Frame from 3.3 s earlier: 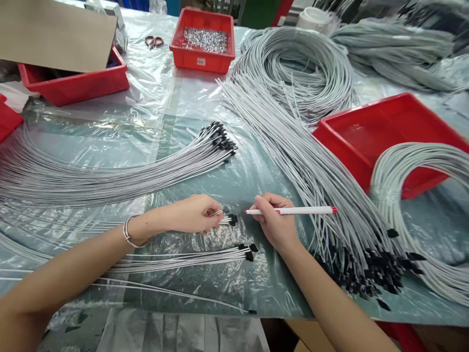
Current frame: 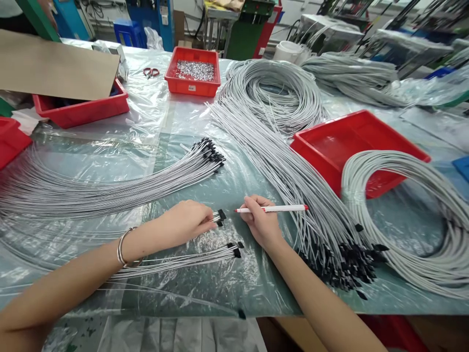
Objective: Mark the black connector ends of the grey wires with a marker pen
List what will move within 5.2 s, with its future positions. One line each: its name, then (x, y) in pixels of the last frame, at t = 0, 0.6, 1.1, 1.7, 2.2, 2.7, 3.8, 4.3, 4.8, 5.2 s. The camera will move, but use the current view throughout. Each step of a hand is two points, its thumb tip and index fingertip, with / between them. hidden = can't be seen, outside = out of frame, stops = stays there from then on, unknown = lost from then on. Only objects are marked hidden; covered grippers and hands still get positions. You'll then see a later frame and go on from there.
white marker pen with red ends: (272, 208) (282, 212) (291, 217) (280, 224) (306, 218) (348, 242) (263, 268) (269, 271) (276, 274) (281, 276)
small bunch of grey wires with black connectors: (110, 235) (126, 247) (126, 247) (126, 247) (134, 249) outside (348, 97) (368, 131) hidden hidden
small bunch of grey wires with black connectors: (132, 270) (132, 270) (132, 270) (132, 270) (137, 248) (81, 14) (327, 110) (344, 138) hidden hidden
left hand: (220, 225)/(209, 227) outside/(218, 351) (190, 299)/(195, 287) outside (171, 240)/(162, 235) unknown
right hand: (244, 197)/(249, 214) (255, 195)/(259, 210) (259, 199)/(264, 213) (250, 209)/(255, 218) (282, 195)/(272, 200) (322, 201)/(302, 206) (227, 241)/(227, 243) unknown

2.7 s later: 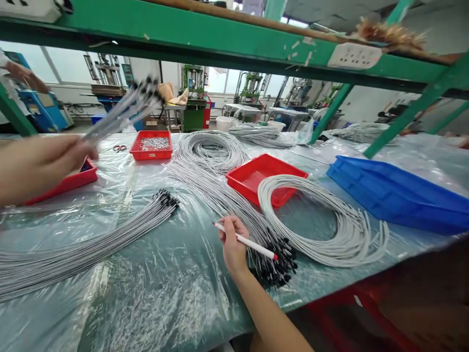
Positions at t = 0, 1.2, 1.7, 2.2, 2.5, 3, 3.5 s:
white marker pen with red ends: (245, 242) (208, 287) (209, 285) (210, 283) (210, 282) (217, 271) (229, 260)
small bunch of grey wires with black connectors: (73, 152) (216, 164) (241, 175) hidden hidden hidden hidden
small bunch of grey wires with black connectors: (75, 155) (216, 168) (238, 179) hidden hidden hidden hidden
large curved bundle of grey wires with black connectors: (84, 254) (84, 254) (84, 254) (84, 254) (84, 254) (87, 272) (86, 279)
left hand: (86, 135)/(89, 143) (224, 178)/(215, 180) (249, 182)/(242, 178) (248, 203)/(251, 189) (184, 187)/(177, 180) (156, 251)/(146, 247) (139, 221)/(142, 224)
right hand: (225, 219)/(219, 225) (176, 269)/(178, 273) unknown

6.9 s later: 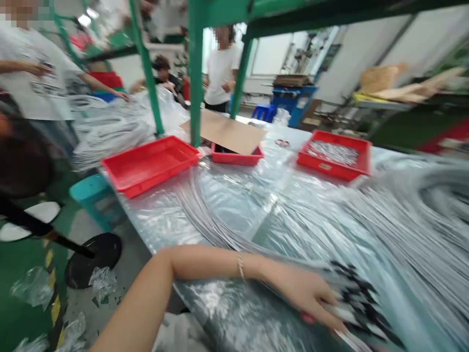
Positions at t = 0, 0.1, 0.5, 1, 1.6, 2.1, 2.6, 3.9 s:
small bunch of grey wires with black connectors: (242, 262) (243, 257) (251, 252) (251, 257) (252, 261) (250, 259) stops
left hand: (344, 347)/(321, 330) (357, 339)/(322, 322) (372, 344)/(328, 325) outside/(314, 335) outside/(313, 331) outside/(312, 331) (336, 351)/(311, 330) outside

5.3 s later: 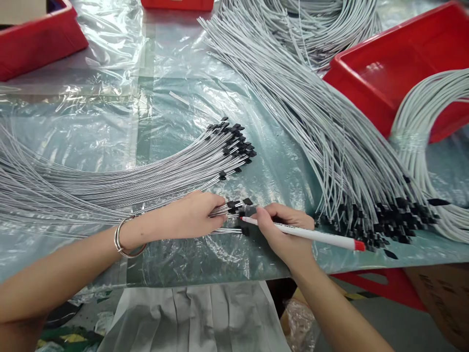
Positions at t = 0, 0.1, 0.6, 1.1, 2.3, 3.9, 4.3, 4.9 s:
white marker pen with red ends: (302, 233) (301, 233) (300, 231) (305, 233) (274, 268) hidden hidden (268, 196)
small bunch of grey wires with black connectors: (125, 217) (124, 217) (124, 217) (121, 218) (109, 220) hidden hidden (122, 222)
left hand: (231, 218)/(210, 221) (231, 219)/(210, 220) (231, 219)/(210, 221) (231, 220)/(210, 222) (218, 187)/(202, 195) unknown
right hand: (256, 210)/(257, 227) (256, 209)/(257, 226) (256, 208)/(256, 224) (263, 209)/(259, 225) (242, 228)/(232, 224) unknown

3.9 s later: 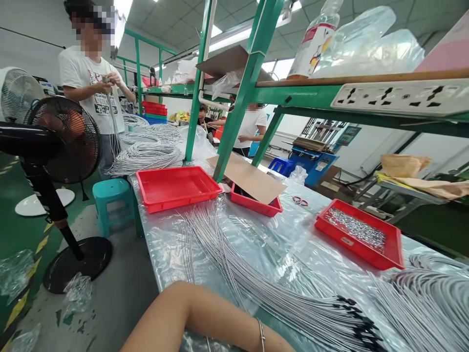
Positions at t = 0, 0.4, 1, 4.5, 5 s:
small bunch of grey wires with black connectors: hidden hidden (245, 322) (250, 327) (262, 307)

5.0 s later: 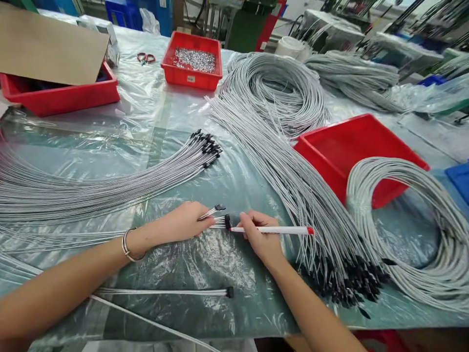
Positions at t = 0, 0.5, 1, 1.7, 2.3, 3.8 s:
white marker pen with red ends: (272, 230) (270, 231) (270, 230) (271, 230) (271, 231) (291, 240)
small bunch of grey wires with black connectors: (114, 236) (118, 234) (116, 233) (118, 233) (115, 234) (107, 242)
right hand: (241, 215)/(242, 234) (237, 217)/(241, 235) (237, 216)/(240, 233) (238, 215)/(240, 231) (240, 213)/(238, 228) (267, 206)/(257, 210)

